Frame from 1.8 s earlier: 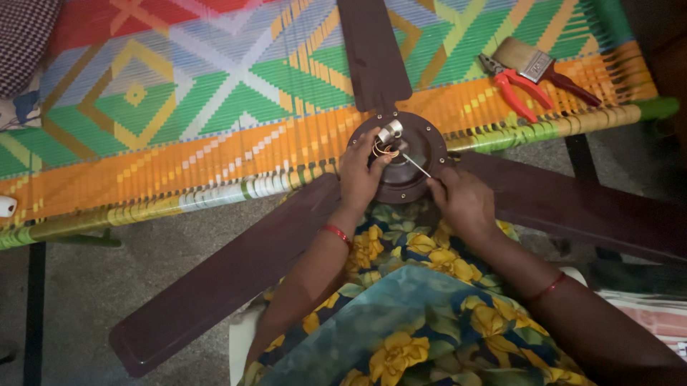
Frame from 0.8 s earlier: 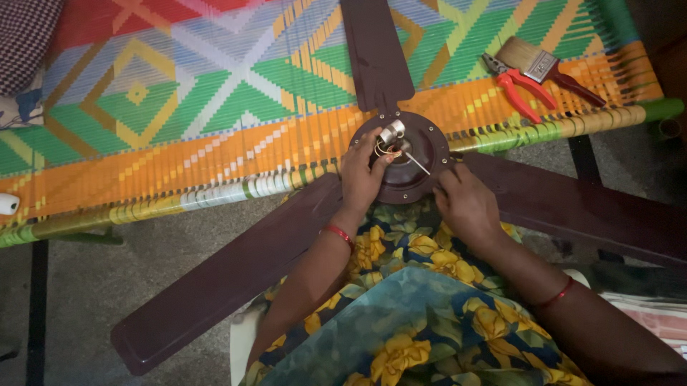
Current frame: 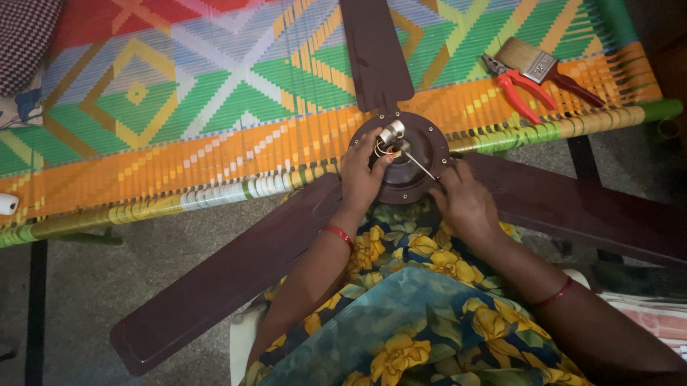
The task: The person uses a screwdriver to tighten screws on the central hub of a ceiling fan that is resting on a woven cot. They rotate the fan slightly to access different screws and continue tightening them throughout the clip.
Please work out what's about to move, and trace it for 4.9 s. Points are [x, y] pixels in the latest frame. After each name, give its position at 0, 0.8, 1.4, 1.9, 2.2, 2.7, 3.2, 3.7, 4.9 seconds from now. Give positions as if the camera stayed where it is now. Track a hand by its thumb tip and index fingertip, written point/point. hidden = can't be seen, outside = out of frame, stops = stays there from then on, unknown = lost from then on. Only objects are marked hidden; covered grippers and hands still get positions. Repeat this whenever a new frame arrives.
right hand: [432, 191]/[440, 175] [427, 183]/[438, 175] [429, 180]/[436, 173] [429, 181]/[434, 171] [430, 181]/[431, 168] [427, 198]/[425, 165] [432, 180]/[431, 164] [424, 204]/[422, 172] [446, 182]/[447, 167]

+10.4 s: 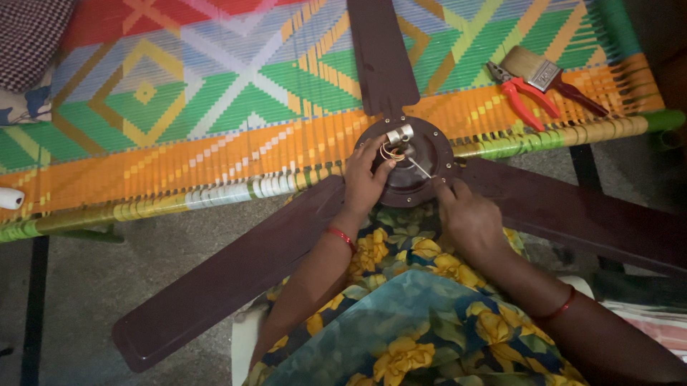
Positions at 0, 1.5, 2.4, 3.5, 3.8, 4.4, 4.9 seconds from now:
right hand: [445, 206]/[440, 180] [439, 193]/[439, 177] [435, 192]/[443, 182] [440, 198]/[442, 179] [443, 190]/[444, 177] stops

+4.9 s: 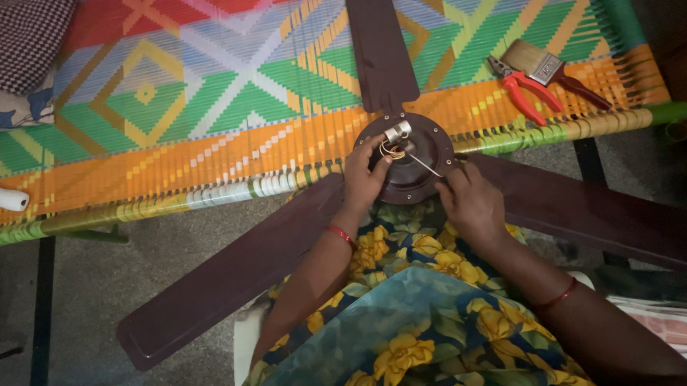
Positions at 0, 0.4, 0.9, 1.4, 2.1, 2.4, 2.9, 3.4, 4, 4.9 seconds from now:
black-handled screwdriver: [437, 174] [434, 174] [434, 176] [430, 174] [429, 187] [434, 177] [435, 176] [431, 172] [427, 170] [435, 179]
left hand: [390, 157]/[383, 136] [389, 158]/[381, 136] [390, 158]/[383, 136] [390, 157]/[381, 135] [388, 158]/[380, 137] [386, 159]/[380, 137] [388, 157]/[380, 137] [388, 159]/[379, 136] [393, 155]/[382, 128] [404, 162]/[388, 129]
right hand: [439, 185]/[447, 178] [433, 187]/[444, 174] [436, 183]/[444, 175] [436, 195]/[436, 179] [430, 199]/[437, 176] [447, 195]/[438, 168] [445, 194]/[440, 171] [445, 196]/[438, 172] [451, 225]/[432, 174] [443, 179]/[431, 177]

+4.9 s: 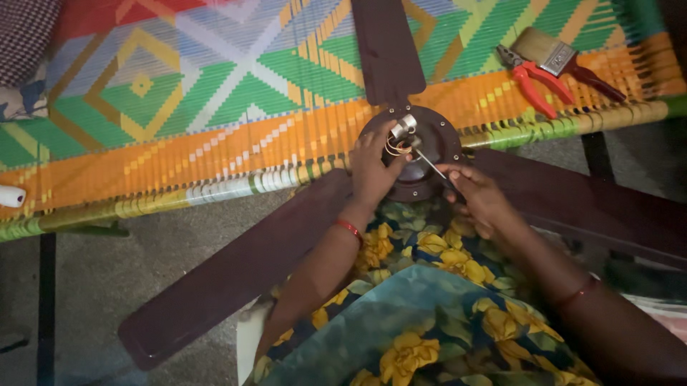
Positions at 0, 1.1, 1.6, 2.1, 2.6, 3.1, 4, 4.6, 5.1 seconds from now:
left hand: [410, 158]/[394, 123] [405, 157]/[391, 119] [404, 158]/[391, 121] [399, 159]/[387, 120] [397, 154]/[387, 120] [397, 155]/[385, 120] [401, 158]/[385, 114] [401, 158]/[389, 117] [406, 162]/[386, 114]
right hand: [450, 175]/[437, 172] [442, 181]/[455, 164] [444, 173]/[443, 177] [447, 188]/[451, 169] [441, 185]/[445, 168] [442, 185]/[448, 174] [440, 183]/[446, 179] [439, 184]/[447, 179] [438, 188]/[440, 173]

